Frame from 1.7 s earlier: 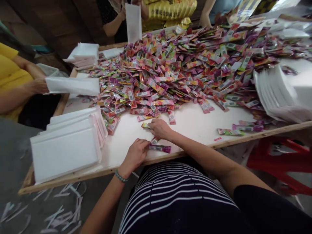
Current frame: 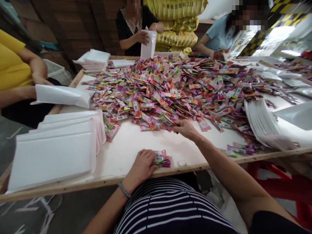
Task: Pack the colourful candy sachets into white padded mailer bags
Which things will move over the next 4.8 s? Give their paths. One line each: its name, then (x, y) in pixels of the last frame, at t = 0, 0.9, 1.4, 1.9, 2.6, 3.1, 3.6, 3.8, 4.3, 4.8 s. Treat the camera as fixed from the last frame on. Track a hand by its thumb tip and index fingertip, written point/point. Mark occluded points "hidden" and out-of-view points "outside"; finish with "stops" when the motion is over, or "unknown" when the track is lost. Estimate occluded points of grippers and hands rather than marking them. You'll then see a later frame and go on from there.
bunch of colourful candy sachets: (161, 159) (162, 158) (163, 157) (161, 158) (160, 155) (158, 156) (160, 154) (157, 154) (152, 154) (154, 155)
left hand: (156, 166)/(159, 157) (155, 164)/(160, 155) (156, 163)/(160, 154) (156, 164)/(160, 155) (161, 169)/(156, 144) (148, 161)/(151, 151) (155, 164)/(150, 140) (154, 160)/(152, 138) (153, 160)/(150, 142) (85, 164)/(83, 160)
right hand: (170, 128)/(172, 131) (196, 132)/(197, 135) (197, 136)/(195, 138) (173, 145)/(174, 146) (158, 133)/(156, 131) (172, 127)/(171, 130) (157, 146)/(153, 138) (155, 167)/(150, 147) (157, 165)/(148, 152) (161, 159)/(151, 154)

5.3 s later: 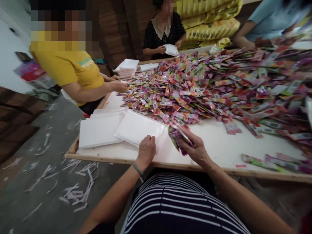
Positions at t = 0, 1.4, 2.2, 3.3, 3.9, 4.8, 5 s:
bunch of colourful candy sachets: (179, 137) (153, 111) hidden hidden hidden hidden hidden
white padded mailer bag: (141, 131) (160, 121) (144, 142) (149, 153) (149, 153) (146, 151) (149, 149)
bunch of colourful candy sachets: hidden hidden hidden (189, 144) (185, 134) (196, 148) (196, 148)
left hand: (151, 142)/(154, 143) (147, 114)/(145, 119) (139, 144)/(141, 146) (171, 132)/(172, 132) (176, 134)/(180, 132) (171, 146)/(171, 134) (169, 133)/(170, 124)
right hand: (176, 139)/(174, 127) (155, 119)/(153, 112) (174, 115)/(176, 111) (199, 147)/(192, 146) (193, 133)/(189, 130) (190, 119)/(187, 122) (183, 119)/(180, 120)

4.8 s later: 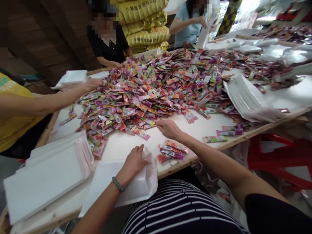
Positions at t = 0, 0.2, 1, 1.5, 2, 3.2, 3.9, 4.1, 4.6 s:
white padded mailer bag: (122, 182) (124, 178) (124, 178) (124, 178) (124, 178) (118, 184) (112, 193) (113, 193) (114, 190)
bunch of colourful candy sachets: (172, 151) (172, 151) (172, 151) (172, 151) (172, 151) (163, 154) (149, 166) (148, 168) (147, 168)
left hand: (148, 160)/(145, 146) (143, 147)/(142, 136) (138, 145)/(139, 143) (150, 131)/(150, 127) (143, 132)/(143, 130) (141, 185)/(143, 167) (140, 174)/(141, 158) (138, 177)/(141, 163) (141, 178)/(141, 166)
right hand: (157, 126)/(156, 128) (152, 127)/(150, 128) (162, 123)/(159, 122) (163, 136)/(159, 135) (170, 130)/(166, 128) (170, 157)/(158, 148) (149, 174)/(143, 168) (156, 172)/(147, 168) (156, 174)/(147, 171)

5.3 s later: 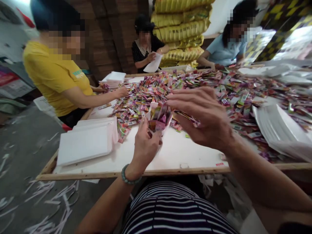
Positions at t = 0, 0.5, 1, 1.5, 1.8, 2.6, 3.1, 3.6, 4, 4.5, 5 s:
white padded mailer bag: (157, 129) (168, 123) (170, 132) (173, 135) (183, 144) (182, 166) (188, 165) (185, 165) (185, 164) (183, 164) (183, 168)
bunch of colourful candy sachets: (159, 118) (169, 118) (170, 127) (173, 131) hidden hidden hidden hidden hidden hidden hidden
left hand: (157, 133)/(153, 115) (162, 130)/(146, 111) (167, 144)/(164, 132) (173, 144)/(170, 131) (169, 132)/(169, 132) (175, 134)/(175, 133) (182, 135)/(182, 132) (174, 135)/(175, 136) (180, 144)/(176, 139) (171, 143)/(173, 142) (160, 146)/(171, 144)
right hand: (176, 118)/(162, 108) (170, 132)/(169, 132) (173, 139)/(172, 132) (179, 135)/(179, 132) (200, 125)/(199, 131) (174, 128)/(172, 129) (178, 129)/(176, 132) (224, 150)/(227, 151) (190, 144)/(189, 142) (192, 142)/(188, 140) (198, 153)/(189, 149)

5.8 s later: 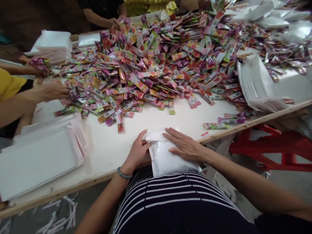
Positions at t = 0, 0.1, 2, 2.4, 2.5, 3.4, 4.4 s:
left hand: (153, 144)/(148, 131) (152, 144)/(147, 132) (136, 143)/(133, 137) (112, 131)/(105, 125) (112, 122)/(101, 117) (124, 124)/(119, 117) (117, 126)/(118, 124)
right hand: (167, 151)/(162, 135) (164, 151)/(160, 137) (278, 30)/(250, 50) (152, 133)/(153, 129) (153, 133)/(154, 129) (146, 126)/(136, 123) (162, 134)/(155, 125)

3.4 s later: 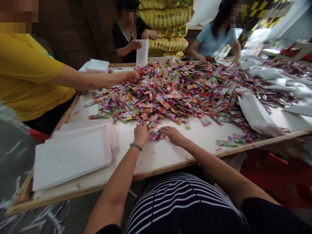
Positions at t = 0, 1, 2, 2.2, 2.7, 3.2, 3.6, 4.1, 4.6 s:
bunch of colourful candy sachets: (155, 135) (157, 133) (157, 133) (144, 143) (162, 153) (162, 153) (162, 153) (162, 150) (163, 150)
left hand: (150, 129)/(145, 123) (145, 130)/(144, 129) (141, 130)/(140, 132) (136, 124)/(136, 126) (148, 130)/(149, 123) (150, 139)/(148, 130) (157, 138)/(159, 129) (158, 139)/(161, 137) (158, 140)/(162, 139)
right hand: (168, 134)/(158, 130) (185, 140)/(179, 132) (152, 124)/(151, 124) (142, 144)/(145, 132) (154, 125)/(152, 123) (164, 131)/(160, 126) (168, 125)/(165, 125) (183, 121)/(181, 123) (191, 126)/(190, 126)

